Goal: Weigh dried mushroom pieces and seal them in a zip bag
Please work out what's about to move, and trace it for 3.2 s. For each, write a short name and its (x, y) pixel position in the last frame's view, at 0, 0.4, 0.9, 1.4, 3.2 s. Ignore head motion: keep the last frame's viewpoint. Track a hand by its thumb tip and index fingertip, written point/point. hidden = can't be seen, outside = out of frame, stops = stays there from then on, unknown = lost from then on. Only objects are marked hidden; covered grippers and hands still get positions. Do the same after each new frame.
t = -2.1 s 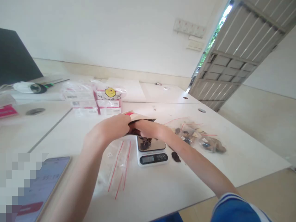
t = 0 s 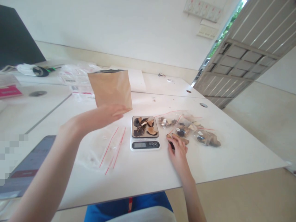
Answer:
clear zip bag with red seal: (105, 148) (105, 148) (109, 142) (122, 134) (116, 131)
rounded tan mushroom piece: (152, 131) (152, 131) (152, 131) (152, 131) (116, 137)
left hand: (121, 122)/(126, 117) (113, 146)/(118, 134) (113, 156)/(117, 132) (110, 137)/(115, 128) (98, 125)/(107, 127)
right hand: (170, 144)/(166, 139) (161, 146)/(154, 144) (114, 146)/(113, 149) (138, 137)/(145, 143) (132, 128)/(133, 127)

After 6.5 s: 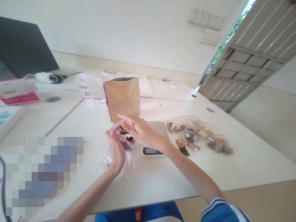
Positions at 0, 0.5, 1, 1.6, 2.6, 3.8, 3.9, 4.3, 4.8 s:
clear zip bag with red seal: hidden (143, 144) (147, 159) (154, 161) (152, 162) (152, 165) stops
heap of dried mushroom pieces: hidden (143, 145) (148, 163) (153, 163) (152, 165) (152, 168) (152, 169) (151, 167) (151, 167)
right hand: (123, 122)/(116, 118) (147, 140)/(144, 137) (169, 142)/(162, 147) (177, 144)/(170, 147) (173, 150)/(173, 152) (173, 157)/(174, 157) (173, 157)/(176, 160) (174, 154)/(172, 155) (174, 154)/(172, 156)

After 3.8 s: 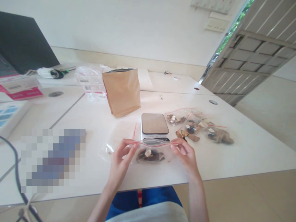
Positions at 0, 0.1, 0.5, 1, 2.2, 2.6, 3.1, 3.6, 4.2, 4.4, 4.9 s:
left hand: (136, 145)/(137, 145) (136, 145)/(136, 146) (133, 145)/(134, 148) (130, 144)/(132, 149) (139, 147)/(139, 146) (139, 146)/(139, 145) (140, 149)/(141, 147) (142, 149)/(142, 149) (145, 149)/(146, 150) (147, 149)/(147, 151) (148, 147)/(147, 148)
right hand: (171, 146)/(172, 147) (171, 146)/(175, 149) (172, 143)/(170, 144) (172, 143)/(171, 145) (163, 147)/(161, 145) (165, 147)/(163, 146) (164, 146)/(162, 146) (160, 147)/(159, 149) (157, 151)/(153, 148) (156, 149)/(153, 148) (153, 148)/(149, 147)

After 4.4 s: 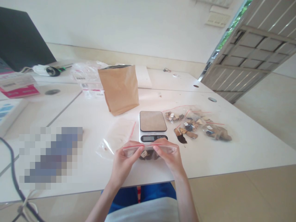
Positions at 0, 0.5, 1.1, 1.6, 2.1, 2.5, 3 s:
clear zip bag with red seal: (148, 153) (146, 151) (147, 149) (172, 155) (215, 137) (220, 136) (220, 136)
heap of dried mushroom pieces: (148, 155) (146, 153) (146, 151) (171, 160) (214, 140) (220, 139) (220, 139)
dark mushroom piece: (182, 139) (182, 139) (182, 139) (182, 139) (182, 139) (188, 136) (184, 125)
flat tan mushroom piece: (177, 132) (177, 132) (177, 132) (177, 132) (179, 132) (182, 132) (166, 114)
left hand: (144, 146)/(145, 149) (144, 144)/(144, 146) (146, 142)/(145, 144) (164, 138)/(176, 152) (187, 144)/(184, 129) (182, 142)/(184, 137) (165, 119)/(170, 116)
right hand: (153, 146)/(150, 145) (150, 146)/(146, 144) (148, 142)/(148, 146) (200, 140)/(182, 145) (226, 119)/(231, 118) (187, 135)/(181, 131) (178, 125)/(178, 123)

